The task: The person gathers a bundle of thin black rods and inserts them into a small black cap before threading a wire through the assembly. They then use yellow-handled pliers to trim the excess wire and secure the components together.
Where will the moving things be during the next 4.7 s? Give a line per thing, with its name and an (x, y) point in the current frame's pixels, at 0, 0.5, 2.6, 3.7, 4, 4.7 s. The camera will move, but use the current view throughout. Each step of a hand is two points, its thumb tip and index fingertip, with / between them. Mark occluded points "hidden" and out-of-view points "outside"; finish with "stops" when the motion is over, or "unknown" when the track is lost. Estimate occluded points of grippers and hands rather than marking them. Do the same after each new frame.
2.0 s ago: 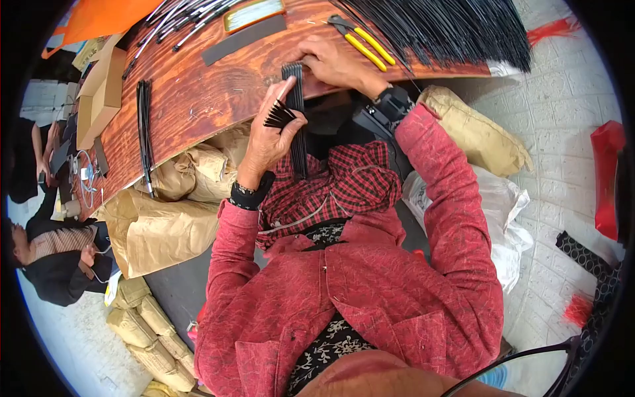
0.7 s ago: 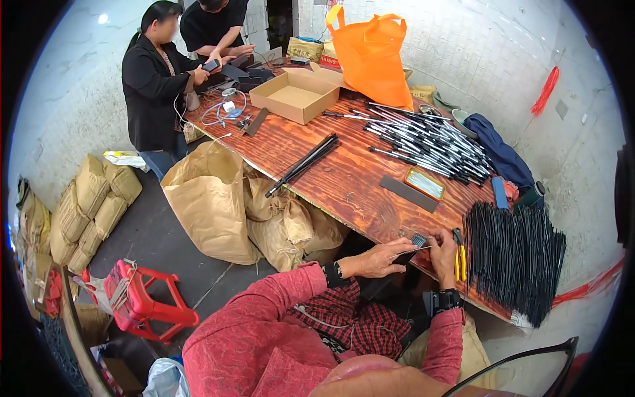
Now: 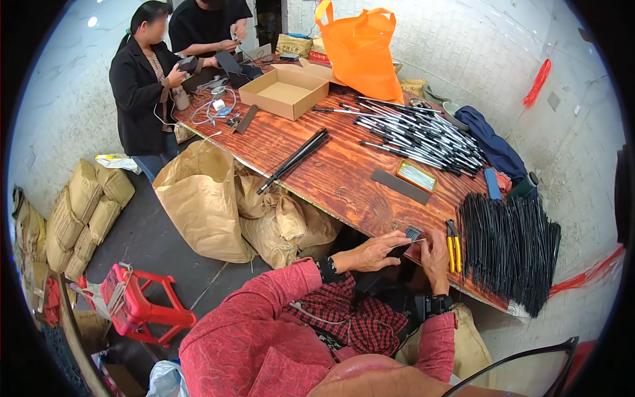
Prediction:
bundle of thin black rods: (402, 245) (404, 247) (410, 263) (419, 257) (418, 257) (423, 271)
thin silver wire: (418, 241) (418, 244) (445, 237) (384, 293) (388, 295) (388, 307)
left hand: (398, 263)/(412, 239) (399, 263)/(412, 241) (416, 255)/(425, 241) (397, 284)/(402, 282) (399, 279)/(393, 279) (397, 273)/(398, 269)
right hand: (426, 240)/(427, 232) (428, 234)/(429, 235) (422, 246)/(417, 239) (425, 245)/(417, 244) (428, 244)/(413, 243) (439, 249)/(423, 252)

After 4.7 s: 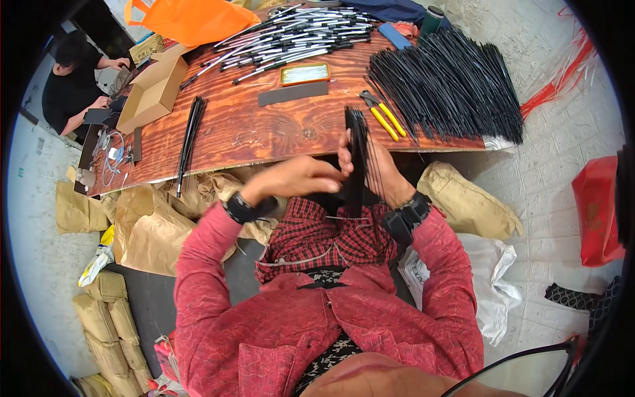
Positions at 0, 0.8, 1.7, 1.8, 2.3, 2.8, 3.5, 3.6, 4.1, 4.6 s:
bundle of thin black rods: (357, 161) (384, 157) (354, 209) (347, 208) (361, 220) (334, 215) (308, 224) (307, 225) (300, 222) (292, 219)
silver shaft with black cap: (267, 68) (288, 67) (318, 150) (329, 172) (350, 225) (259, 194) (278, 213) (278, 211) (275, 201) (267, 192)
thin silver wire: (345, 218) hidden hidden hidden hidden (329, 258) (300, 178) (298, 177) (293, 176) (280, 174)
left hand: (333, 178)/(334, 174) (264, 80)/(262, 75) (295, 187)/(305, 177) (307, 206)/(317, 195) (318, 240)/(327, 221) (211, 185)/(213, 171) (270, 188)/(272, 163) (270, 188)/(272, 163) (271, 185)/(267, 164) (266, 186)/(262, 164)
right hand: (359, 130)/(343, 143) (383, 136)/(370, 146) (348, 174)/(336, 184) (341, 180)/(330, 190) (359, 193)/(345, 196) (332, 192)/(320, 200) (301, 203)/(290, 215) (300, 203)/(289, 215) unknown

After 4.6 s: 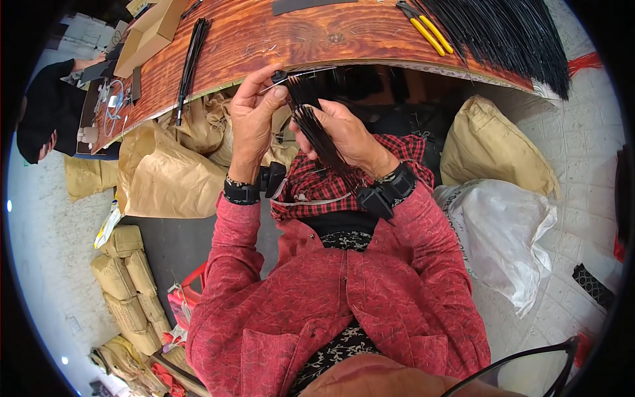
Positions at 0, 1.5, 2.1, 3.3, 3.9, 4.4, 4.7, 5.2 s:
bundle of thin black rods: (316, 131) (302, 136) (303, 142) (292, 130) (288, 139) (294, 139) (296, 139) (299, 126)
silver shaft with black cap: (284, 91) (275, 87) (275, 89) (271, 83) (264, 97) (271, 97) (273, 98) (280, 79)
thin silver wire: (302, 74) (308, 77) (303, 79) (302, 79) (288, 84) hidden hidden hidden
left hand: (283, 89)/(277, 65) (273, 90)/(274, 70) (275, 90)/(274, 70) (269, 85)/(271, 69) (258, 103)/(267, 81) (266, 105)/(279, 84) (264, 107)/(282, 85) (268, 89)/(270, 69)
right hand: (310, 102)/(296, 123) (298, 109)/(286, 119) (298, 109)/(286, 121) (292, 109)/(302, 118) (286, 121)/(298, 137) (291, 120)/(302, 135) (296, 117)/(302, 125) (298, 107)/(302, 108)

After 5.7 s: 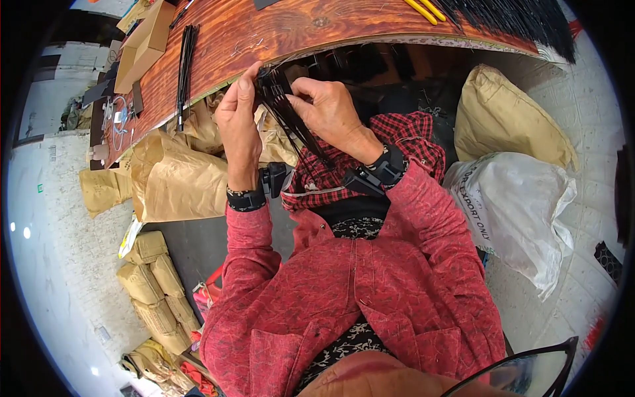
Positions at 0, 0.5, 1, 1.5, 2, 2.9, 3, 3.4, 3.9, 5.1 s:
left hand: (254, 81)/(254, 64) (269, 82)/(261, 62) (263, 76)/(261, 59) (265, 75)/(267, 58) (267, 83)/(273, 64) (271, 87)/(268, 64) (272, 87)/(268, 64) (273, 86)/(271, 63) (272, 84)/(270, 67) (261, 79)/(255, 64)

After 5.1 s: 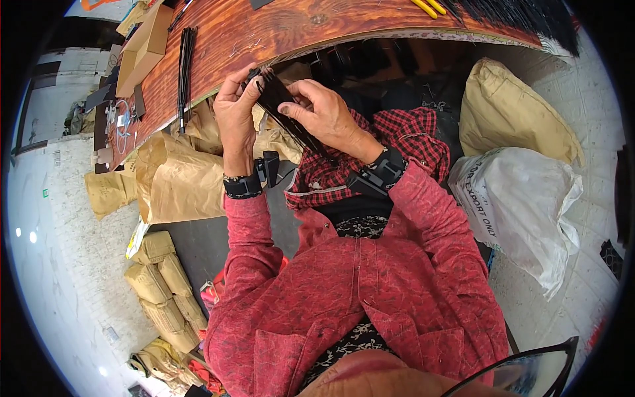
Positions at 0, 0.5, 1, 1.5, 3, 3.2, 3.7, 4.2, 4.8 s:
bundle of thin black rods: (288, 113) (289, 112) (291, 114) (291, 115) (290, 121) (290, 121) (292, 128) (289, 124) (287, 129)
silver shaft with black cap: (255, 75) (257, 74) (260, 75) (263, 76) (256, 86) (257, 86) (260, 97) (258, 90) (252, 93)
thin silver wire: hidden hidden hidden hidden (278, 76) (279, 75) (280, 86) (274, 85) (268, 83)
left hand: (259, 79)/(253, 64) (259, 80)/(254, 63) (263, 83)/(257, 64) (268, 85)/(263, 63) (265, 91)/(262, 69) (266, 90)/(263, 69) (264, 106)/(272, 81) (247, 102)/(254, 72) (254, 99)/(254, 79)
right hand: (283, 110)/(290, 97) (288, 101)/(295, 92) (284, 101)/(298, 95) (282, 96)/(301, 94) (286, 107)/(297, 106) (286, 108)/(297, 105) (285, 117)/(298, 120) (279, 114)/(296, 108) (284, 114)/(293, 114)

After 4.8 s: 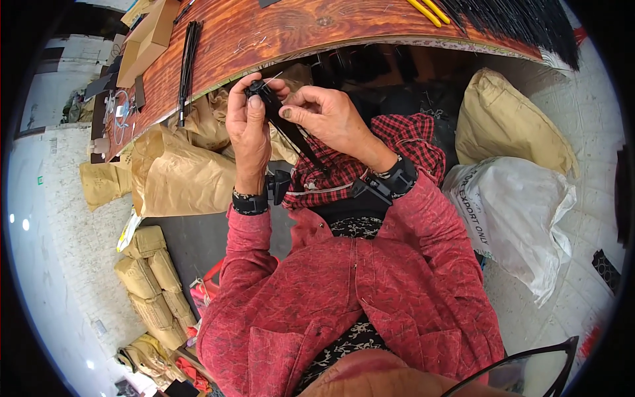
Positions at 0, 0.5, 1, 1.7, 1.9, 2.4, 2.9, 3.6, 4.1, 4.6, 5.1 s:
bundle of thin black rods: (288, 127) (290, 128) (292, 118) (292, 118) (291, 119) (294, 123) (296, 121) (297, 122) (291, 125) (282, 115) (281, 122)
silver shaft with black cap: (255, 89) (257, 93) (271, 81) (266, 83) (263, 83) (266, 87) (272, 83) (273, 89) (268, 91) (263, 89) (252, 91)
thin silver wire: (271, 80) (281, 75) (291, 70) (284, 73) (281, 73) (284, 77) (290, 74) (292, 77) (278, 86) (277, 86) (264, 92)
left hand: (257, 95)/(258, 75) (254, 103)/(261, 80) (270, 87)/(275, 67) (263, 92)/(267, 70) (258, 94)/(265, 72) (262, 98)/(268, 74) (267, 92)/(274, 71) (264, 98)/(273, 76) (262, 100)/(271, 75) (260, 97)/(269, 70) (241, 103)/(263, 75)
right hand: (285, 112)/(293, 112) (287, 113)/(298, 113) (292, 107)/(304, 101) (290, 108)/(301, 103) (288, 109)/(300, 103) (287, 105)/(299, 103) (289, 96)/(300, 96) (291, 98)/(290, 90) (286, 97)/(295, 92) (278, 102)/(294, 103) (285, 103)/(288, 97)

